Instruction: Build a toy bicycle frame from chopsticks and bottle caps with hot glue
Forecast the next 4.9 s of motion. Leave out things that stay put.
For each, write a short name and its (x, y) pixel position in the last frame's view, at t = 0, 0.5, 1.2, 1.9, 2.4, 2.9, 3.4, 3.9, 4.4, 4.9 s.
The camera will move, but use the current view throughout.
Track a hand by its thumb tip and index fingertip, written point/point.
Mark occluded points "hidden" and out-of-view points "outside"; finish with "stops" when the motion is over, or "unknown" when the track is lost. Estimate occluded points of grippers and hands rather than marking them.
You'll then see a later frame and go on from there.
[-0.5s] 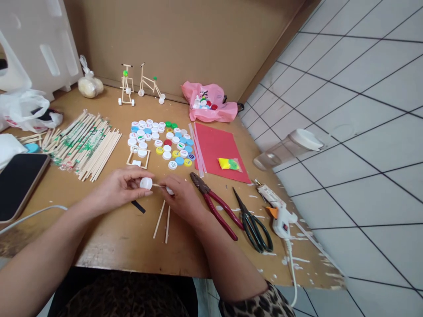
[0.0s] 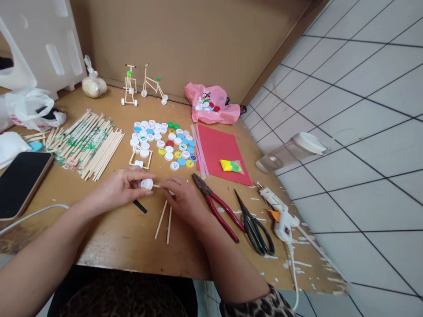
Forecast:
white bottle cap: (147, 184) (138, 180) (175, 181) (169, 186) (155, 167) (141, 160) (135, 156) (136, 155) stops
white hot glue gun: (282, 217) (282, 217) (282, 217) (282, 217) (282, 217) (281, 209) (326, 207) (202, 190) (183, 188) (179, 186)
left hand: (152, 190)/(158, 183) (144, 183)/(143, 181) (167, 188)/(169, 179) (172, 188)/(170, 190) (161, 171)/(156, 161) (139, 155)/(148, 144) (133, 155)/(140, 141) (136, 154)/(138, 146) (138, 151)/(142, 142) (137, 153)/(143, 140)
right hand: (162, 186)/(154, 188) (173, 168)/(169, 174) (189, 161)/(162, 165) (166, 169)/(155, 172) (211, 173)/(209, 162) (271, 212)/(282, 217) (295, 214)/(306, 221) (189, 206)/(184, 195) (175, 203)/(165, 189) (173, 203)/(164, 190)

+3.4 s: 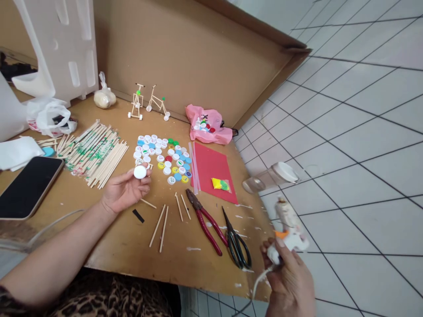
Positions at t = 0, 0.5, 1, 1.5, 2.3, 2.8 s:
white hot glue gun: (290, 229) (194, 207) (178, 204) (176, 202) stops
left hand: (139, 171)/(145, 158) (140, 170)/(144, 163) (142, 167)/(146, 159) (142, 169)/(147, 157) (147, 171)/(145, 164) (138, 160)/(142, 158)
right hand: (266, 232)/(275, 239) (183, 220)/(179, 210) (171, 216)/(163, 203) (169, 216)/(163, 204) (169, 217)/(163, 202) (166, 214)/(159, 201)

